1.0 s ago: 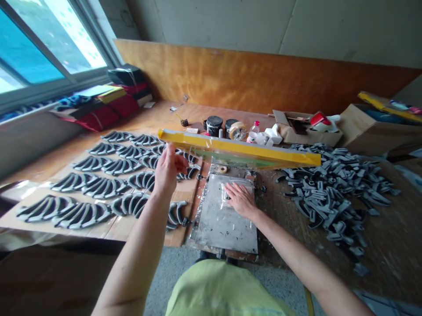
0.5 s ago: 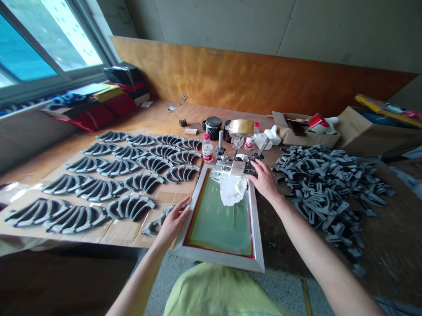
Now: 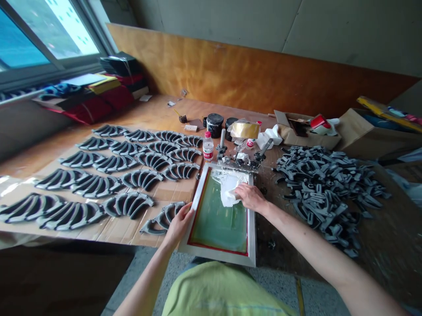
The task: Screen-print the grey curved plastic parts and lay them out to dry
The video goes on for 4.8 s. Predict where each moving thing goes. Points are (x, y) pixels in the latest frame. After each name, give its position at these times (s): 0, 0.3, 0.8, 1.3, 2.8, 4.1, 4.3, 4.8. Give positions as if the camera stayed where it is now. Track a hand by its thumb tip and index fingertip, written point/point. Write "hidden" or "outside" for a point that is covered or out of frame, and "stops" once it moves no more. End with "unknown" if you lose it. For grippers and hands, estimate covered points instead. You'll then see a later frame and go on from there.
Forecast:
hinged screen-printing frame with green mesh: (222, 213) (222, 214) (223, 215) (246, 158) (254, 160) stops
small wooden squeegee: (235, 192) (233, 186) (237, 168) hidden hidden hidden hidden hidden
bunch of grey curved plastic parts: (162, 219) (162, 219) (162, 219) (162, 219) (168, 218) (172, 191) stops
grey curved plastic part: hidden hidden hidden (238, 196) (149, 228) (156, 195) (155, 192) hidden
grey curved plastic part: hidden hidden hidden hidden (293, 191) (287, 209) (284, 205) (235, 198)
left hand: (193, 209)/(193, 205) (194, 210)/(195, 206) (193, 207)/(191, 200) (187, 147)/(196, 155) (169, 222)/(158, 224) (182, 198)/(175, 195) (181, 195)/(173, 192) (184, 163)/(184, 161)
right hand: (242, 194)/(237, 197) (242, 192)/(236, 195) (236, 175)/(233, 161) (249, 192)/(250, 189) (287, 192)/(288, 192) (289, 209)/(289, 211) (284, 204)/(284, 204) (239, 201)/(232, 198)

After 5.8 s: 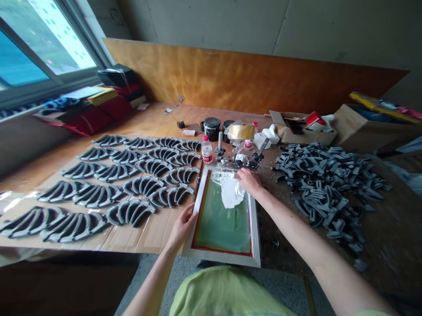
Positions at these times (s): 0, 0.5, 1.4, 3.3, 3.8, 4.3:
hinged screen-printing frame with green mesh: (225, 214) (224, 214) (229, 206) (194, 158) stops
small wooden squeegee: (238, 175) (237, 202) (237, 164) stops
grey curved plastic part: hidden hidden hidden (340, 229) (315, 216) (278, 199)
left hand: (197, 212)/(196, 206) (197, 213)/(196, 208) (184, 188)/(192, 189) unknown
right hand: (238, 179)/(237, 178) (244, 201)/(238, 205) (250, 163)/(252, 153) (335, 224)/(341, 227) (313, 217)/(314, 208) (280, 192)/(280, 182)

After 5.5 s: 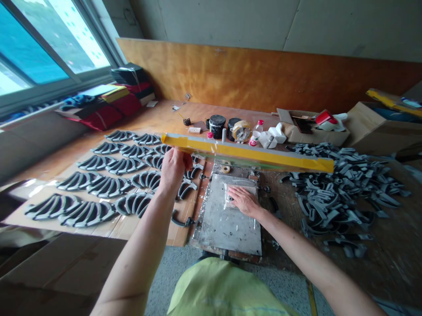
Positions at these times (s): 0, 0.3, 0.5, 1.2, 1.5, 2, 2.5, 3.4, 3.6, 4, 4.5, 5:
hinged screen-printing frame with green mesh: (244, 157) (229, 207) (225, 212) (225, 210) (224, 211) (224, 211) (230, 198) (252, 153) (252, 153) (252, 153) (226, 208) (225, 210)
small wooden squeegee: hidden (240, 162) (238, 167) (235, 184) (239, 194) (234, 178) (241, 159) (241, 159) (241, 159) (241, 159) (241, 159) (233, 187)
grey curved plastic part: (234, 197) hidden hidden hidden hidden hidden hidden hidden hidden (172, 219) stops
grey curved plastic part: hidden hidden hidden hidden hidden hidden hidden (277, 212) (273, 197) (238, 196) hidden hidden
left hand: (181, 141)/(191, 162) (187, 189)/(195, 192) (196, 206)/(193, 197) (197, 208)/(198, 205) stops
right hand: (229, 203)/(224, 193) (261, 180)/(257, 175) (245, 172)/(243, 159) (241, 185)/(237, 187) (241, 196)/(239, 198) (237, 185)/(233, 177) (262, 173)/(262, 171) (283, 207)/(274, 206) (273, 203)/(270, 201) (240, 198)/(235, 197) (260, 173)/(259, 164) (242, 189)/(238, 190)

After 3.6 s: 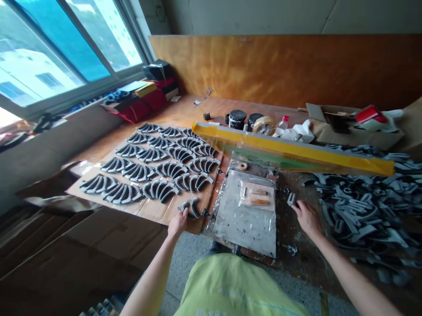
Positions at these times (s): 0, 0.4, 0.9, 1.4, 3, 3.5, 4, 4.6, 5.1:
hinged screen-printing frame with green mesh: (284, 151) (284, 151) (243, 206) (240, 208) (270, 151) (270, 151) (270, 151) (251, 192) (240, 208)
small wooden squeegee: (263, 157) (263, 157) (263, 157) (252, 186) hidden hidden hidden (262, 156) (254, 175)
grey curved plastic part: (292, 201) (254, 195) hidden hidden (250, 193) (172, 216) (182, 212) hidden hidden
grey curved plastic part: hidden hidden hidden hidden hidden (327, 205) (270, 193) hidden hidden
right hand: (292, 207)/(289, 204) (256, 198)/(250, 196) (281, 174)/(280, 164) (260, 189)/(255, 189) (249, 201)/(250, 199) (325, 208)/(322, 207) (272, 198)/(266, 192) unknown

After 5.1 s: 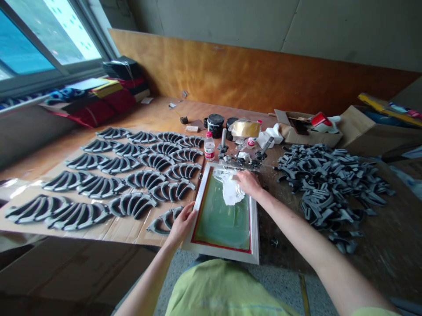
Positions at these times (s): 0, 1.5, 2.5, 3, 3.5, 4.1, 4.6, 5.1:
hinged screen-printing frame with green mesh: (224, 212) (248, 152) (259, 155) (259, 155) (259, 155) (248, 164) (224, 213) (224, 213)
small wooden squeegee: (235, 177) hidden hidden hidden hidden hidden (237, 172) (242, 190)
grey curved plastic part: hidden (240, 195) (144, 242) (149, 234) (153, 227) hidden hidden hidden
grey curved plastic part: hidden hidden (299, 220) (235, 196) (232, 195) (239, 195) stops
left hand: (196, 210)/(195, 204) (183, 146)/(199, 155) (146, 242)/(152, 248) unknown
right hand: (238, 182)/(236, 180) (248, 196)/(248, 192) (300, 220)/(297, 218) (240, 199)/(234, 197) (231, 202)/(227, 191) (266, 187)/(262, 183) (239, 177)/(237, 171) (245, 193)/(242, 197)

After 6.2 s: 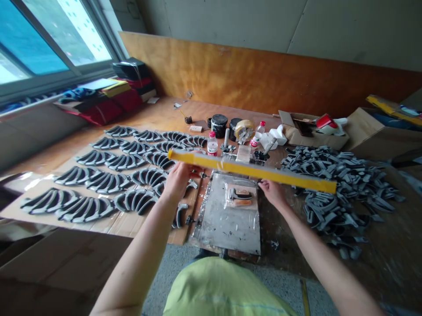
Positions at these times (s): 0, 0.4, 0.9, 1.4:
hinged screen-printing frame with green mesh: (247, 170) (263, 155) stops
grey curved plastic part: (241, 195) (228, 202) (185, 215) (146, 227)
left hand: (187, 153)/(200, 158) (218, 202)/(222, 209) unknown
right hand: (260, 183)/(260, 180) (231, 207)/(230, 206) (235, 210)/(232, 206) (175, 224)/(183, 217)

